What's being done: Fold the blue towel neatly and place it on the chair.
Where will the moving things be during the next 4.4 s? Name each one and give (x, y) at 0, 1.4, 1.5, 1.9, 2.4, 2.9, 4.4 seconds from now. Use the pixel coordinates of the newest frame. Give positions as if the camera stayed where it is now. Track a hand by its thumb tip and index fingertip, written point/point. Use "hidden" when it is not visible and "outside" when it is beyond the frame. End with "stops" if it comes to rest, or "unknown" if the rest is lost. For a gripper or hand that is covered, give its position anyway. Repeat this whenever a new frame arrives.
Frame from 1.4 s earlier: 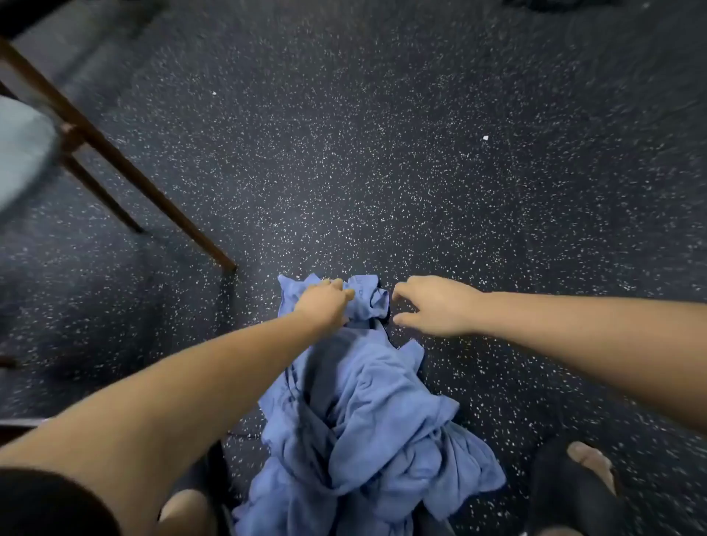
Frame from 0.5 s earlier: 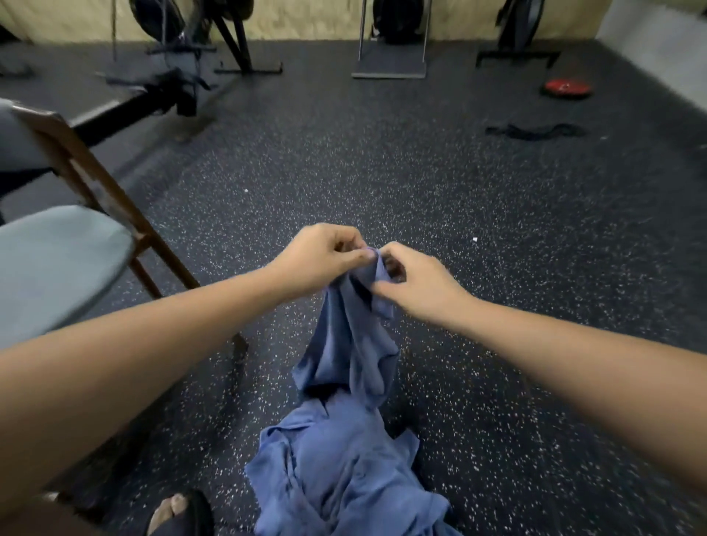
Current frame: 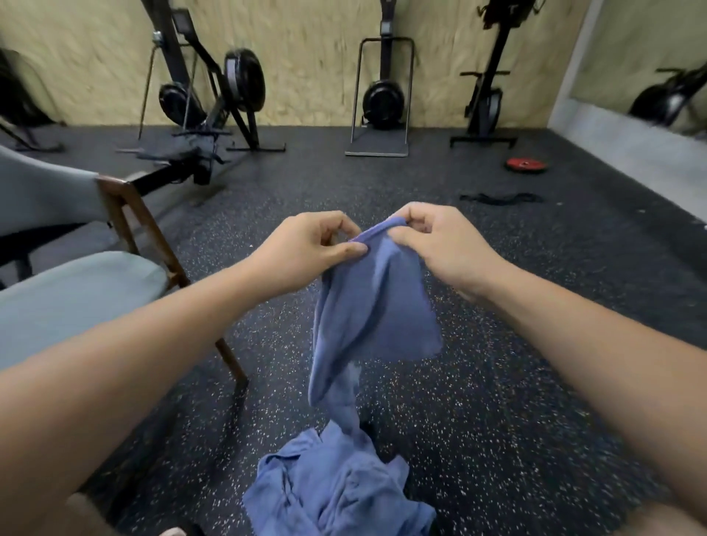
blue towel: (367, 315) (341, 321) (340, 320) (356, 329) (371, 378) (377, 363) (366, 324)
left hand: (363, 247)/(356, 248) (277, 214)/(278, 223) (276, 215)/(277, 224) (311, 200)/(309, 216) (380, 266)/(372, 272) (371, 262)/(371, 260) (320, 219)/(330, 212)
right hand: (396, 237)/(388, 240) (426, 293)/(438, 303) (433, 282)/(440, 292) (415, 254)/(412, 244) (386, 288)/(399, 291) (391, 259)/(395, 269) (420, 276)/(437, 269)

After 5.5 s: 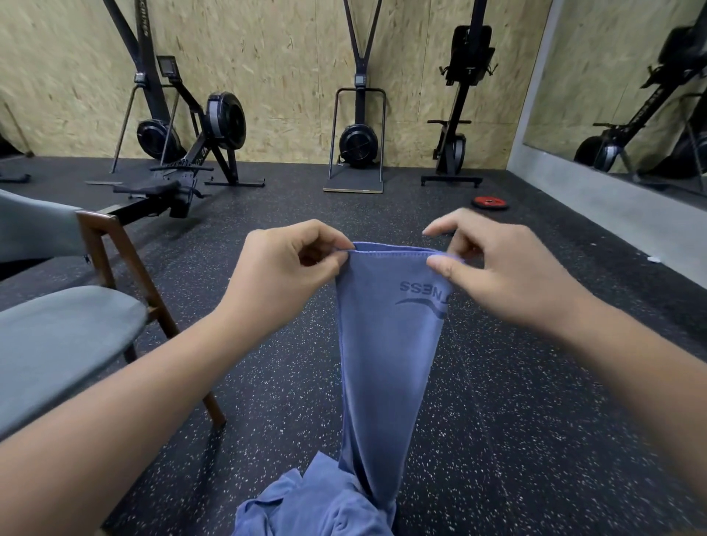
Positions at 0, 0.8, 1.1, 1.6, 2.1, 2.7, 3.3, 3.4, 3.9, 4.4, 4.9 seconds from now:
blue towel: (387, 359) (413, 394) (421, 399) (428, 383) (440, 374) (411, 332) (378, 388) (388, 396) (415, 370) (409, 323) (403, 313)
left hand: (336, 257)/(345, 251) (400, 299)/(384, 286) (405, 320)/(392, 307) (417, 334)/(399, 324) (423, 367)/(405, 355) (345, 338)/(355, 328) (360, 332)/(368, 330) (359, 344)/(364, 337) (389, 371)/(369, 380) (327, 371)/(302, 368) (264, 341)/(244, 350)
right hand: (431, 265)/(428, 238) (401, 297)/(412, 306) (409, 286)/(417, 298) (431, 250)/(433, 264) (443, 237)/(443, 252) (487, 216)/(484, 226) (388, 339)/(401, 342) (387, 331)/(402, 334) (400, 305)/(412, 313) (449, 251)/(457, 261) (474, 260)/(480, 268)

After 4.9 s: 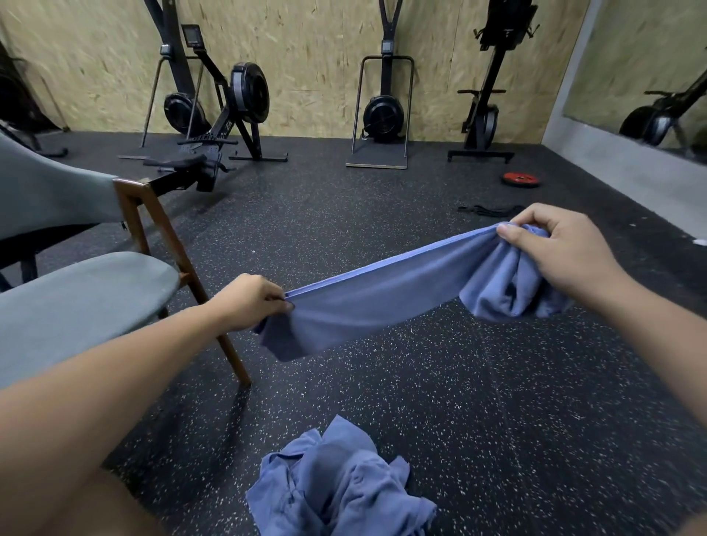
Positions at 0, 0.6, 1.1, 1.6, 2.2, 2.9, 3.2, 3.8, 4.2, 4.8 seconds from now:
blue towel: (425, 282) (411, 309) (413, 316) (415, 313) (385, 387) (383, 367) (376, 368) (394, 360) (407, 366) (419, 352)
left hand: (289, 306)/(270, 313) (280, 293)/(267, 299) (273, 286)/(265, 293) (273, 277)/(257, 283) (302, 310)/(293, 312) (383, 315)/(381, 309) (390, 305)/(392, 294) (389, 290)/(406, 278) (384, 305)/(389, 271) (413, 314)/(388, 310)
right hand: (503, 229)/(508, 238) (504, 278)/(511, 288) (510, 294)/(520, 303) (507, 300)/(519, 309) (481, 310)/(486, 312) (421, 321)/(404, 315) (406, 309)/(406, 309) (405, 302)/(411, 293) (413, 299)/(415, 293) (424, 277)/(423, 273)

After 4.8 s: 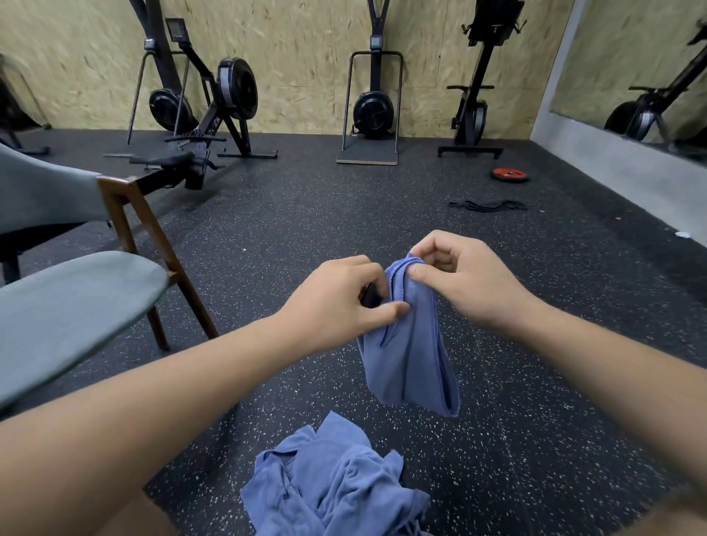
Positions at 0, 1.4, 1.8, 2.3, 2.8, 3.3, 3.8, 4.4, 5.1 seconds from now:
blue towel: (409, 345) (368, 356) (378, 358) (419, 300) (405, 269) (392, 301) (389, 331) (365, 326) (376, 305)
left hand: (402, 307)/(377, 305) (372, 283)/(378, 257) (393, 302)/(382, 270) (368, 346)/(360, 338) (302, 259)/(299, 265) (326, 241)/(319, 251) (379, 267)/(366, 276) (373, 291)/(370, 275) (330, 276)/(333, 266)
right hand: (413, 271)/(412, 267) (396, 301)/(390, 275) (381, 289)/(386, 295) (459, 206)/(459, 217) (499, 208)/(498, 214) (462, 242)/(463, 244) (392, 281)/(399, 277) (405, 292)/(377, 279) (417, 290)/(420, 285)

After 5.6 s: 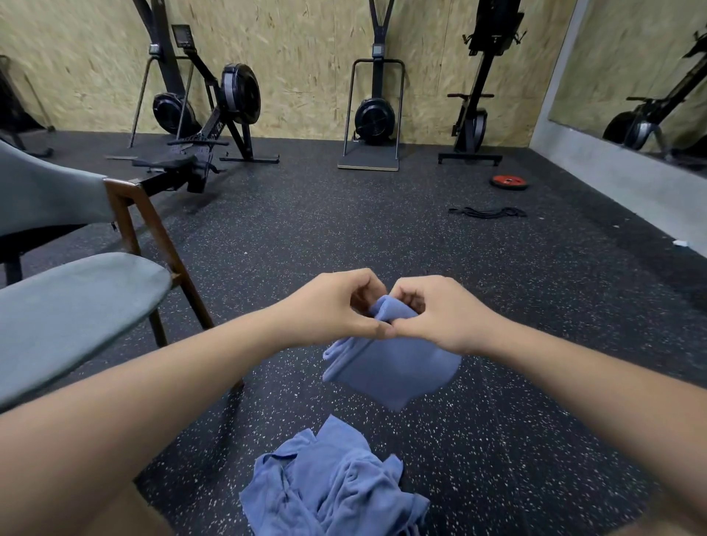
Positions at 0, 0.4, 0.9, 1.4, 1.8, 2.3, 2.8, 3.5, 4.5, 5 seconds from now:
blue towel: (392, 359) (355, 359) (279, 325) (160, 291) (129, 285) (134, 282) (128, 279) stops
blue towel: hidden hidden hidden hidden hidden hidden hidden (345, 492) (345, 442) (376, 355)
left hand: (392, 333)/(385, 304) (354, 313)/(355, 304) (221, 311)/(228, 299) (114, 280)/(107, 290) (92, 280)/(74, 286) (94, 275)/(83, 277) (162, 291)/(162, 285) (324, 480)/(319, 472) (356, 409)/(341, 407) (355, 308)/(355, 307)
right hand: (386, 330)/(397, 319) (381, 348)/(385, 327) (303, 279)/(308, 280) (161, 242)/(166, 249) (130, 263)/(155, 264) (159, 271)/(173, 270) (225, 314)/(223, 314) (352, 460)/(347, 455) (345, 375)/(356, 371) (380, 274)/(383, 275)

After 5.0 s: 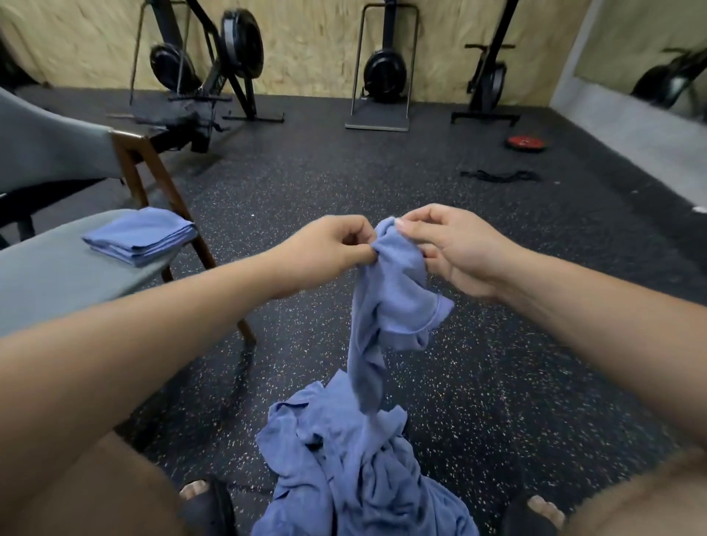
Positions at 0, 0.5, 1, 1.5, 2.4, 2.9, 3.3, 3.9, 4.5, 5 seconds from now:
blue towel: (389, 304) (361, 294) (407, 327) (399, 330) (422, 342) (413, 326) (406, 337) (390, 303) (371, 297) (378, 306)
left hand: (369, 258)/(369, 257) (350, 220)/(354, 223) (400, 256)/(395, 255) (386, 267)/(386, 261) (419, 271)/(405, 272) (388, 263)/(383, 260) (403, 270)/(395, 268) (347, 210)/(340, 214) (309, 190)/(303, 195) (351, 201)/(343, 209)
right hand: (395, 224)/(397, 226) (391, 325)/(388, 304) (396, 267)/(414, 267) (412, 288)/(425, 271) (408, 287)/(417, 272) (415, 274)/(426, 260) (406, 288)/(416, 275) (433, 286)/(444, 284) (452, 256)/(442, 242) (434, 260)/(432, 259)

